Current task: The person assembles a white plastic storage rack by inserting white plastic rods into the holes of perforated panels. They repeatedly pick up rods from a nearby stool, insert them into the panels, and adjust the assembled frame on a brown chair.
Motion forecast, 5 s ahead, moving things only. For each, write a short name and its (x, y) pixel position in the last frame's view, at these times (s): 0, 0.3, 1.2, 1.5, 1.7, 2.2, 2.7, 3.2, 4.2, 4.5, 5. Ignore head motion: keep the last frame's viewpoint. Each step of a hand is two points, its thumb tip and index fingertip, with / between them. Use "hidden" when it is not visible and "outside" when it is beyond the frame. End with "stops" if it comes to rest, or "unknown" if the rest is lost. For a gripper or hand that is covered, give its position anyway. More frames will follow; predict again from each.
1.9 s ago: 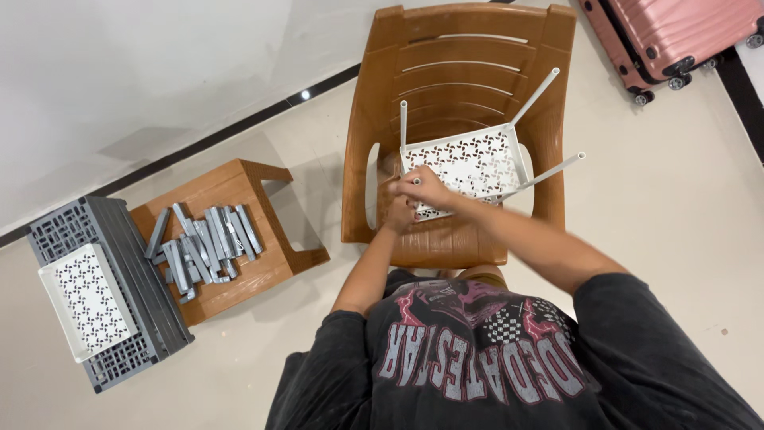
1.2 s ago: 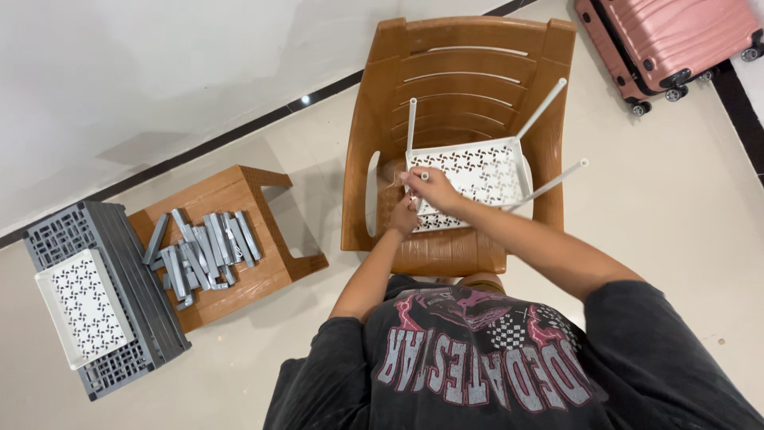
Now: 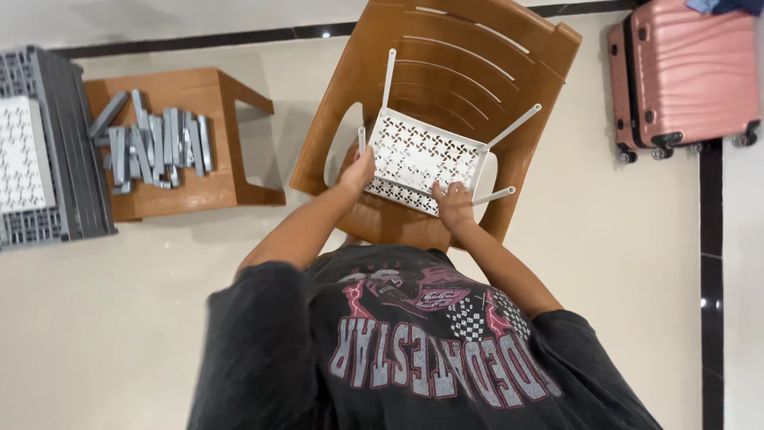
white plastic rod: (362, 142) (365, 142) (369, 153) (367, 141) (374, 149) (378, 138) (363, 123) (357, 166) (205, 167) (175, 167) (177, 160)
white two-tier plastic rack: (424, 161) (433, 162) (435, 159) (437, 160) (435, 159) (438, 156) (435, 155) (433, 164) (380, 177) stops
left hand: (356, 164)/(359, 159) (365, 161)/(364, 164) (367, 167)/(367, 166) (364, 166)/(365, 165) (368, 158)/(369, 158) (368, 163)/(370, 167) (373, 162)/(371, 159) (358, 125)/(367, 121) (194, 195)/(197, 190) (149, 197)/(147, 178) (168, 191)/(159, 172)
right hand: (444, 200)/(435, 181) (448, 202)/(439, 183) (448, 197)/(441, 178) (449, 201)/(444, 182) (446, 201)/(442, 182) (449, 199)/(444, 182) (449, 199)/(444, 183) (441, 204)/(445, 184) (256, 199)/(255, 195) (235, 192)/(235, 191) (249, 214)/(252, 213)

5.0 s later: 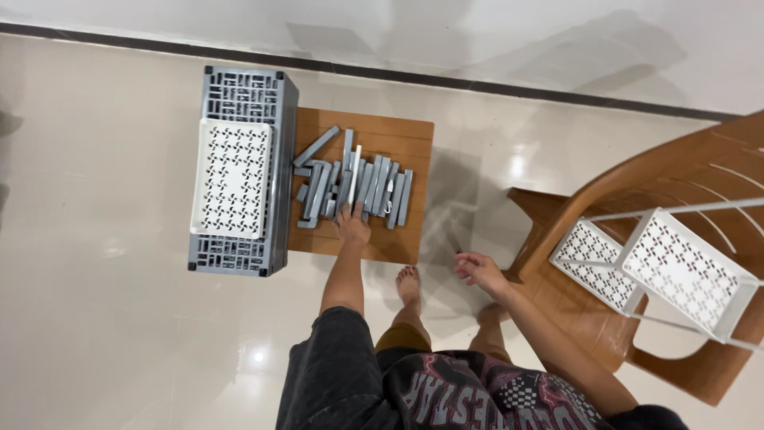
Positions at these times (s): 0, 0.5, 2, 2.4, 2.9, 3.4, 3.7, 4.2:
white plastic rod: (714, 207) (714, 207) (709, 213) (723, 209) (731, 217) (734, 218) (720, 215) hidden
white two-tier plastic rack: (659, 271) (659, 271) (697, 269) (691, 263) (683, 263) (680, 266) (671, 265) (665, 263)
left hand: (366, 216)/(359, 194) (403, 217)/(399, 193) (602, 233)/(593, 210) (596, 232)/(584, 208) (596, 233)/(585, 210) (598, 231)/(593, 203) (600, 229)/(595, 204) (598, 229)/(599, 198)
right hand: (464, 261)/(458, 258) (501, 237)/(492, 231) (677, 197)/(680, 211) (699, 194)/(718, 202) (723, 213)/(724, 204) (719, 219)/(718, 216) (700, 213)/(707, 211) (702, 218)/(714, 205)

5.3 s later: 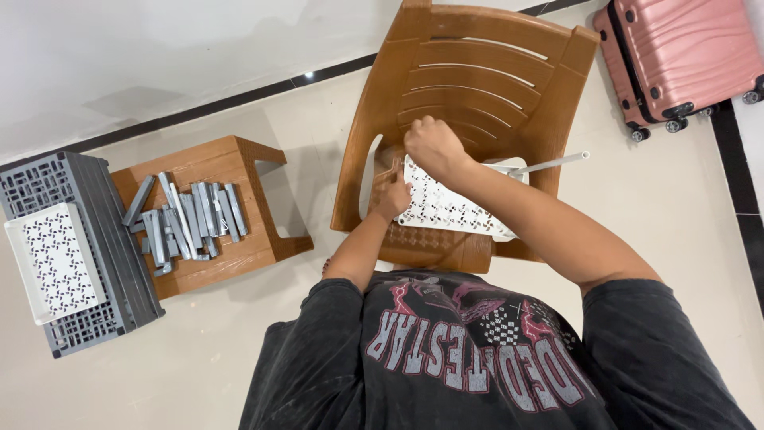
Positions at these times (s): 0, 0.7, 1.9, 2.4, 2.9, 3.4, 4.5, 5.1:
white plastic rod: hidden (450, 120) (271, 217) (236, 242) (199, 238) (194, 230) stops
white two-tier plastic rack: (456, 201) (445, 175) (431, 194) (431, 194) (431, 194) (431, 194) (431, 194) (456, 193)
left hand: (410, 184)/(395, 159) (405, 166)/(390, 145) (281, 242)/(270, 226) (237, 270)/(234, 260) (201, 272)/(189, 252) (189, 255)/(177, 243) (277, 260)/(271, 239) (420, 221)/(428, 200)
right hand: (421, 147)/(422, 143) (492, 122)/(490, 117) (339, 224)/(331, 223) (242, 301)/(242, 285) (268, 264)/(265, 264) (273, 260)/(272, 262) (375, 229)/(367, 222) (564, 187)/(589, 171)

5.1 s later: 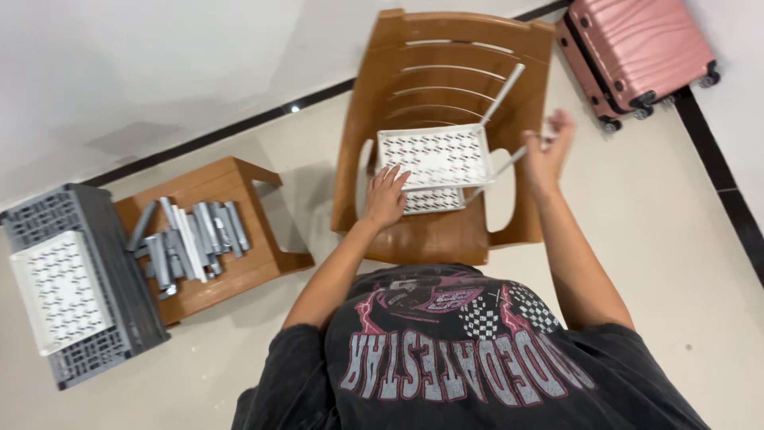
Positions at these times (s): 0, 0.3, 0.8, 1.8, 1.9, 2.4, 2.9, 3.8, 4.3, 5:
white plastic rod: (513, 160) (508, 164) (503, 165) (500, 170) (496, 173) (501, 169) (504, 163) (506, 157) (502, 165) (501, 165)
left hand: (401, 196)/(407, 174) (429, 199)/(428, 172) (423, 203)/(423, 176) (415, 203)/(422, 177) stops
right hand: (528, 135)/(548, 114) (508, 135)/(516, 148) (514, 138)/(508, 148) (519, 135)/(509, 152) (507, 138)/(500, 157) (511, 147)/(515, 145) (515, 149)/(507, 141) (512, 146)/(518, 127) (519, 154)/(516, 146) (492, 146)/(511, 161)

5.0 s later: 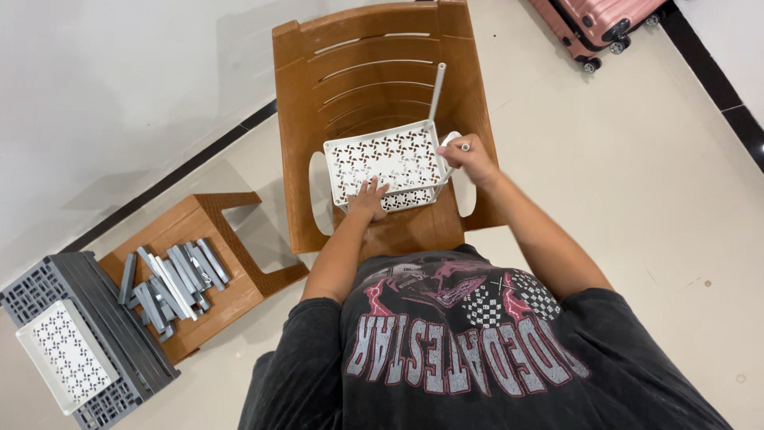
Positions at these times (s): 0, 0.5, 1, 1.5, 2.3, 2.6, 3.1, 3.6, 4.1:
white plastic rod: (455, 165) (480, 136) (481, 101) (488, 63) (496, 65) (500, 50) (505, 78) (486, 47) hidden
white plastic rod: (437, 93) (437, 93) (445, 94) (448, 94) (448, 93) (451, 90) (447, 90) (438, 69) (363, 185)
left hand: (381, 214)/(388, 184) (384, 214)/(389, 184) (384, 213)/(391, 183) (386, 210)/(396, 182) (387, 211)/(397, 181) (394, 212)/(398, 182) (387, 212)/(397, 183) (391, 211)/(398, 181) (356, 181)/(360, 166)
right hand: (440, 150)/(463, 161) (477, 104)/(472, 101) (439, 75)/(455, 78) (470, 77)/(453, 77) (468, 76)/(454, 74) (474, 72)/(457, 71) (442, 66)/(464, 67) (463, 48)/(458, 41) (417, 209)/(401, 201)

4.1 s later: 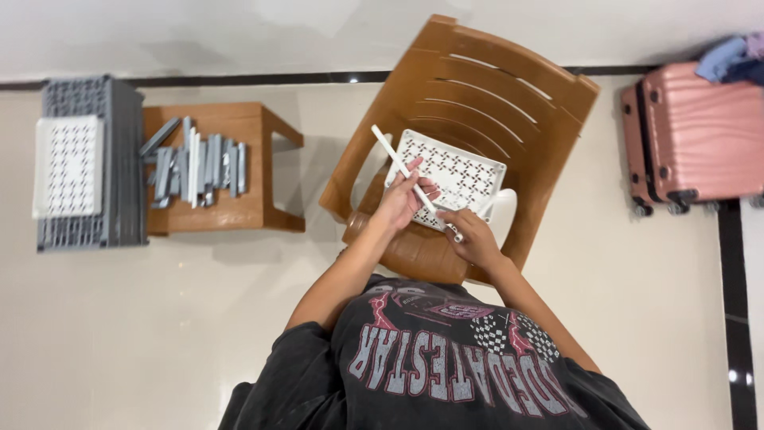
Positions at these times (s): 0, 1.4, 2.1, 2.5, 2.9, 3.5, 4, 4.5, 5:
white plastic rod: hidden (236, 224) (211, 164) (198, 161) (204, 163) stops
white plastic rod: (412, 180) (233, 221) (210, 161) (198, 159) (208, 165) stops
left hand: (413, 173)/(422, 163) (198, 239)/(195, 223) (136, 205)/(155, 197) (123, 197)/(142, 192) (118, 208)/(137, 203) (141, 206)/(162, 201) (200, 202)/(220, 194) (323, 210)/(336, 204) (375, 202)/(383, 197)
right hand: (452, 228)/(445, 212) (228, 253)/(227, 255) (173, 176)/(172, 177) (158, 178)/(162, 175) (158, 178)/(176, 166) (199, 193)/(208, 187) (277, 218)/(276, 211) (415, 245)/(410, 234) (485, 256)/(481, 244)

